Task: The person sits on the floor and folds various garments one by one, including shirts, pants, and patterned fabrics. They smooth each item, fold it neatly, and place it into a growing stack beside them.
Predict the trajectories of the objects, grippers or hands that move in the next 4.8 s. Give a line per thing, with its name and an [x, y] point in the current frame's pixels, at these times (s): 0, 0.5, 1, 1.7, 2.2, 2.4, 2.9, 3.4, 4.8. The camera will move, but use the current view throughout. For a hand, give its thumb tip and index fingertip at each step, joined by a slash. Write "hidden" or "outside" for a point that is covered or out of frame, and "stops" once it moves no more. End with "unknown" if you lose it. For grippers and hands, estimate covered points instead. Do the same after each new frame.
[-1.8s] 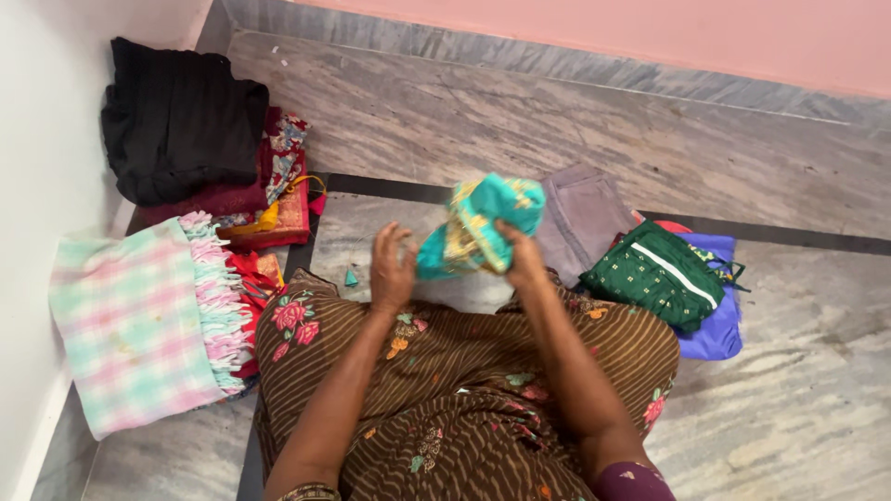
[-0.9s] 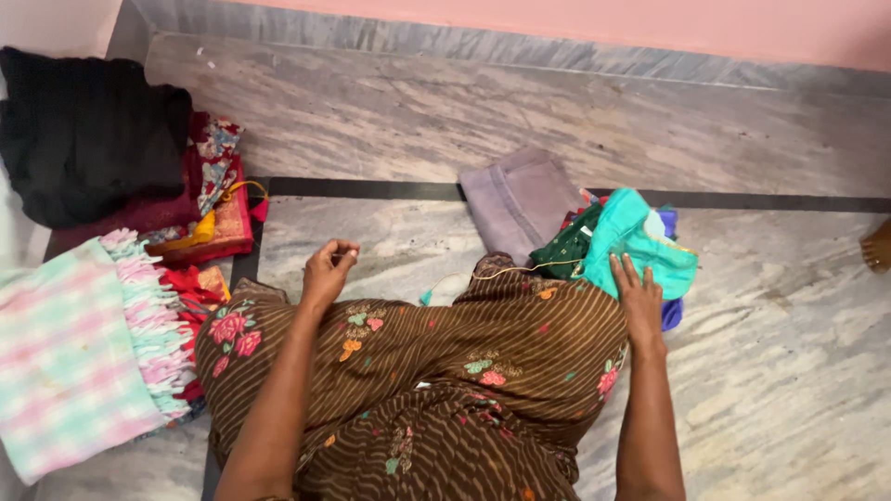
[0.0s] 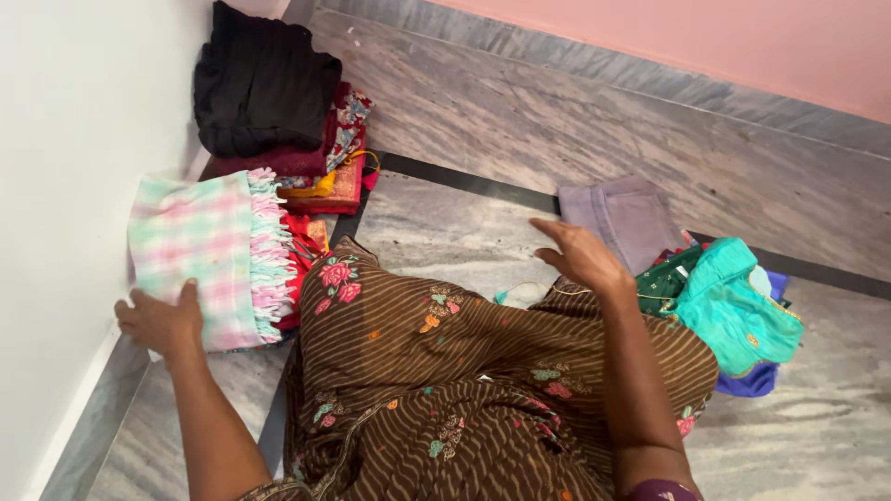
pastel plaid fringed towel: [206, 260] [224, 246] [543, 229] [723, 146] [626, 201] stops
gray blouse with tassel ties: hidden hidden [207, 275] [207, 275] [202, 273] [202, 274] [213, 234] [500, 220] [626, 214]
left hand: [192, 289]/[134, 298] [194, 251]/[176, 245] [505, 280]/[507, 253] [362, 214]/[366, 201] [212, 287]/[169, 279] [213, 290]/[153, 292] [232, 245]/[191, 241] [464, 267]/[479, 249] [352, 241]/[347, 224]
right hand: [536, 254]/[534, 218] [504, 270]/[500, 238] [509, 232]/[511, 214] [653, 196]/[656, 146] [568, 247]/[583, 220] [556, 258]/[561, 231] [515, 238]/[518, 220] [498, 222]/[490, 219] [590, 248]/[602, 226]

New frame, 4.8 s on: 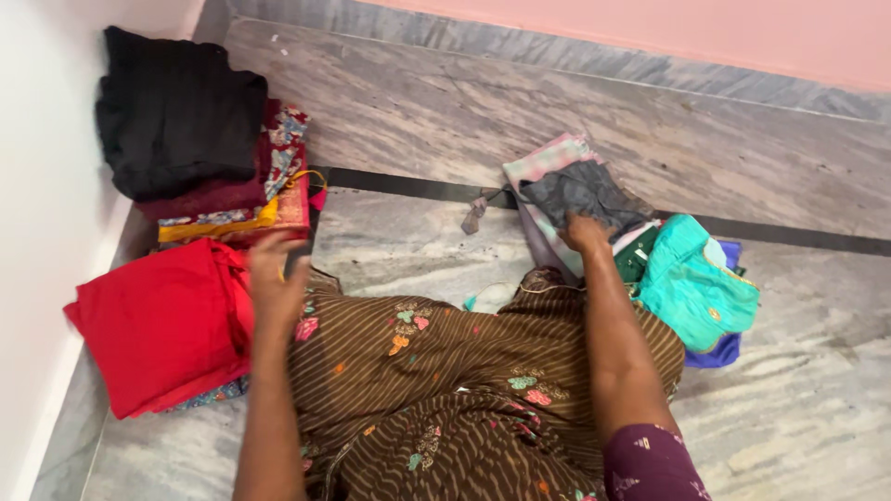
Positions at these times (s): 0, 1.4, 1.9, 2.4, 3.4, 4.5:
gray blouse with tassel ties: [585, 198] [608, 224] stops
red drawstring pants: [164, 327] [164, 327] [160, 334] [162, 325] [210, 237] [179, 297]
left hand: [307, 264]/[300, 247] [167, 365]/[156, 385] [174, 353]/[194, 353] [189, 336]/[174, 346] [247, 231]/[226, 230] [236, 311]/[205, 273]
right hand: [555, 235]/[565, 211] [507, 242]/[506, 225] [506, 244]/[507, 227] [504, 244]/[503, 227] [489, 245]/[484, 229] [483, 253]/[479, 235]

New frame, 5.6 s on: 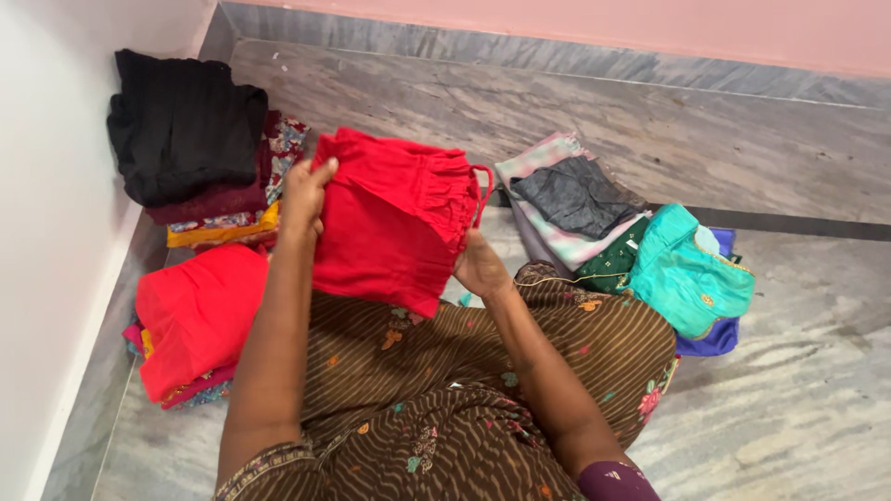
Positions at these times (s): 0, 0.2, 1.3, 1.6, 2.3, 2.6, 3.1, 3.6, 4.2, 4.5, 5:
red drawstring pants: [393, 220] [414, 229] [562, 187] [527, 164] stops
bright coral-red garment: [202, 317] [202, 317] [203, 314] [210, 317] [207, 293] [265, 204] [417, 284] [458, 241] [608, 207] [578, 214] [579, 209]
pink and yellow blouse bundled with blue printed cloth: [174, 383] [174, 383] [174, 383] [174, 383] [174, 383] [174, 383] [174, 383] [174, 383] [174, 383] [174, 383] [158, 353]
left hand: [335, 159]/[343, 160] [345, 185]/[358, 188] [205, 316]/[161, 314] [242, 328]/[183, 311] [182, 271]/[174, 247] [239, 193]/[245, 144] [433, 236]/[446, 198] [376, 173]/[388, 176] [187, 293]/[187, 293] [216, 348]/[165, 340] [183, 375]/[150, 419]
right hand: [474, 228]/[443, 207] [462, 224]/[464, 203] [576, 203]/[594, 193] [577, 204]/[589, 194] [550, 199]/[545, 188] [474, 212]/[475, 195] [475, 285]/[507, 188] [501, 241]/[480, 240] [663, 178]/[658, 172] [625, 213]/[641, 186] [615, 189]/[629, 166]

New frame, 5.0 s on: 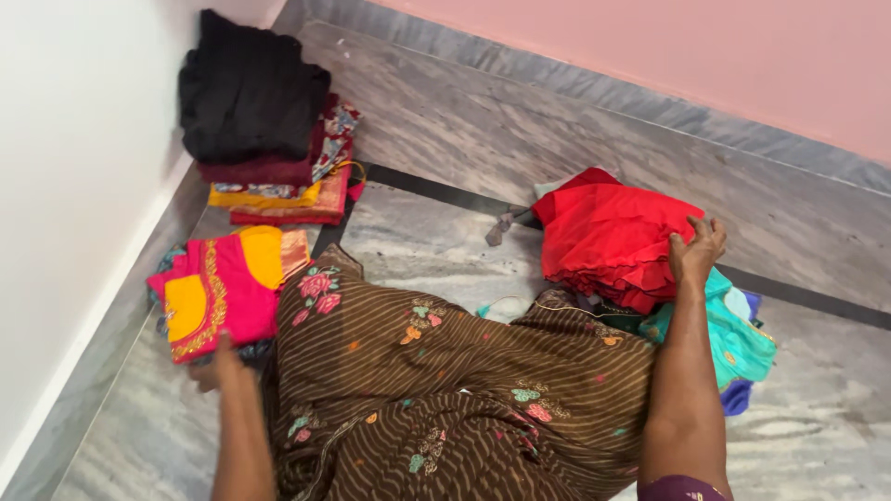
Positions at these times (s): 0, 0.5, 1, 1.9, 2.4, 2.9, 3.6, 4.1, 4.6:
pink and yellow blouse bundled with blue printed cloth: [227, 292] [213, 302] [219, 259] [482, 224] [512, 258] stops
black folded garment: [252, 92] [252, 92] [252, 92] [252, 92] [252, 92] [279, 80] [331, 105] [508, 127] [461, 240]
maroon cloth with gold motifs: [262, 171] [262, 171] [262, 171] [262, 171] [262, 171] [262, 171] [262, 171] [262, 171] [290, 112]
left hand: [219, 321]/[178, 357] [235, 297]/[224, 313] [222, 222]/[191, 184] [440, 220]/[433, 212] [313, 126]/[275, 126] [277, 117]/[260, 139] [353, 96]/[340, 83] [455, 143]/[464, 131] [299, 151]/[272, 160]
right hand: [671, 229]/[689, 209] [623, 237]/[627, 218] [508, 257]/[501, 235] [498, 257]/[504, 230] [487, 274]/[489, 238] [491, 276]/[490, 238] [490, 258]/[502, 230] [507, 263]/[516, 241] [495, 285]/[496, 264]

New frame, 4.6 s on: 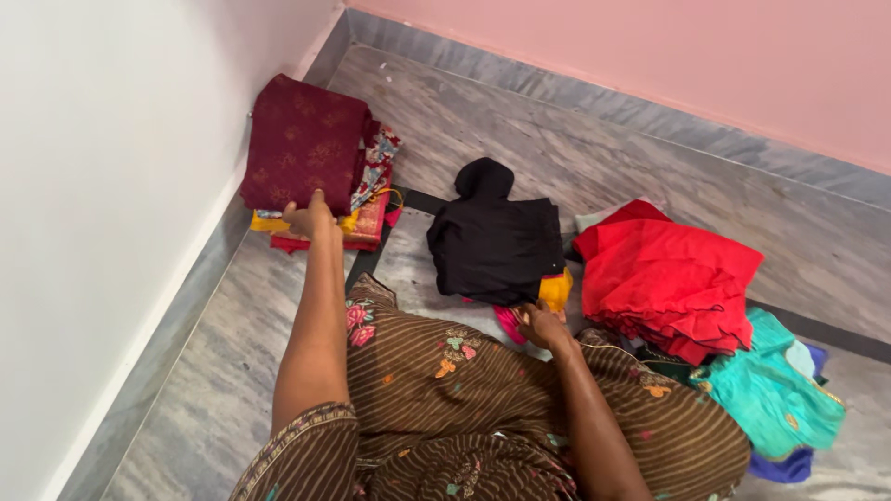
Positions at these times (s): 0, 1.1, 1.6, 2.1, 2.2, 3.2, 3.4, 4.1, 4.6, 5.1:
maroon cloth with gold motifs: [306, 146] [486, 106] [582, 234] stops
red, blue and white floral garment: [376, 163] [376, 163] [376, 163] [323, 161] [323, 156] [501, 112] [552, 159] [504, 248] stops
yellow saree with pink-gold border: [317, 227] [317, 227] [317, 227] [317, 227] [317, 227] [317, 227] [317, 227] [317, 227] [322, 158] [326, 148]
left hand: [314, 185]/[287, 194] [436, 133]/[444, 113] [430, 230]/[420, 226] [305, 197]/[276, 228] [304, 188]/[297, 205] [477, 103]/[473, 94] [485, 134]/[490, 125] [298, 198]/[266, 194] [295, 192]/[261, 199] [291, 174]/[270, 190]
right hand: [515, 328]/[517, 304] [512, 339]/[517, 302] [510, 343]/[519, 302] [507, 335]/[521, 302] [507, 333]/[520, 301] [556, 276]/[557, 261] [575, 270]/[576, 256] [583, 269]/[588, 254] [574, 272]/[574, 260] [569, 273]/[567, 264]

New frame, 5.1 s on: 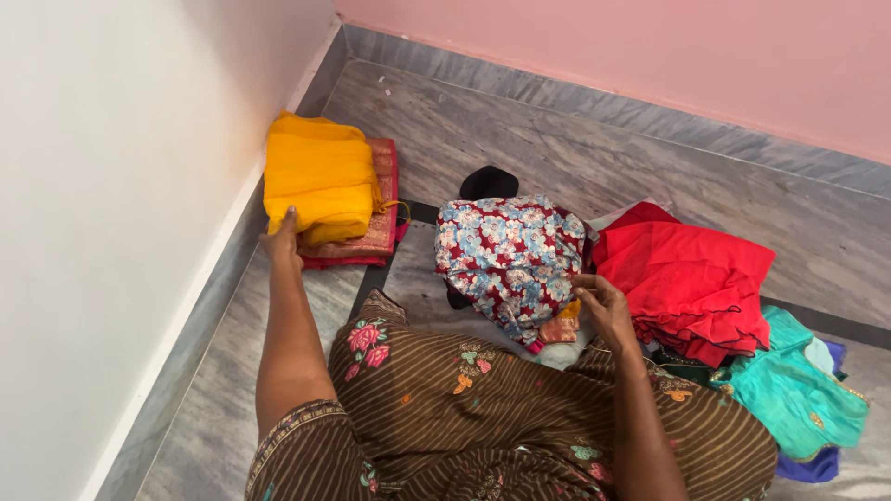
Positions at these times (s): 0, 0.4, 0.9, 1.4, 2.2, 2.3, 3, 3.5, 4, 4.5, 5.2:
maroon cloth with gold motifs: [588, 241] [588, 241] [588, 241] [588, 241] [588, 241] [588, 241] [588, 241] [588, 241] [588, 241] [508, 257] [468, 267]
red, blue and white floral garment: [510, 260] [510, 260] [510, 260] [510, 260] [518, 276] [516, 294] [515, 353] [291, 305] [228, 434] [220, 456] [220, 456]
yellow saree with pink-gold border: [326, 181] [323, 184] [254, 391] [213, 427] stops
left hand: [293, 205]/[272, 222] [293, 221]/[284, 218] [205, 427]/[179, 423] [410, 277]/[396, 253] [483, 287]/[479, 271] [486, 316]/[486, 295] [474, 372]/[474, 349] [237, 330]/[241, 292] [221, 492]/[159, 496] [424, 290]/[410, 269] [439, 283]/[421, 252]
right hand: [577, 289]/[574, 279] [580, 293]/[577, 284] [577, 299]/[570, 289] [580, 304]/[576, 292] [552, 312]/[506, 330] [553, 312]/[504, 323] [558, 318]/[513, 314] [495, 304]/[485, 295] [496, 311]/[496, 261] [525, 276]/[511, 246] [557, 300]/[554, 281]

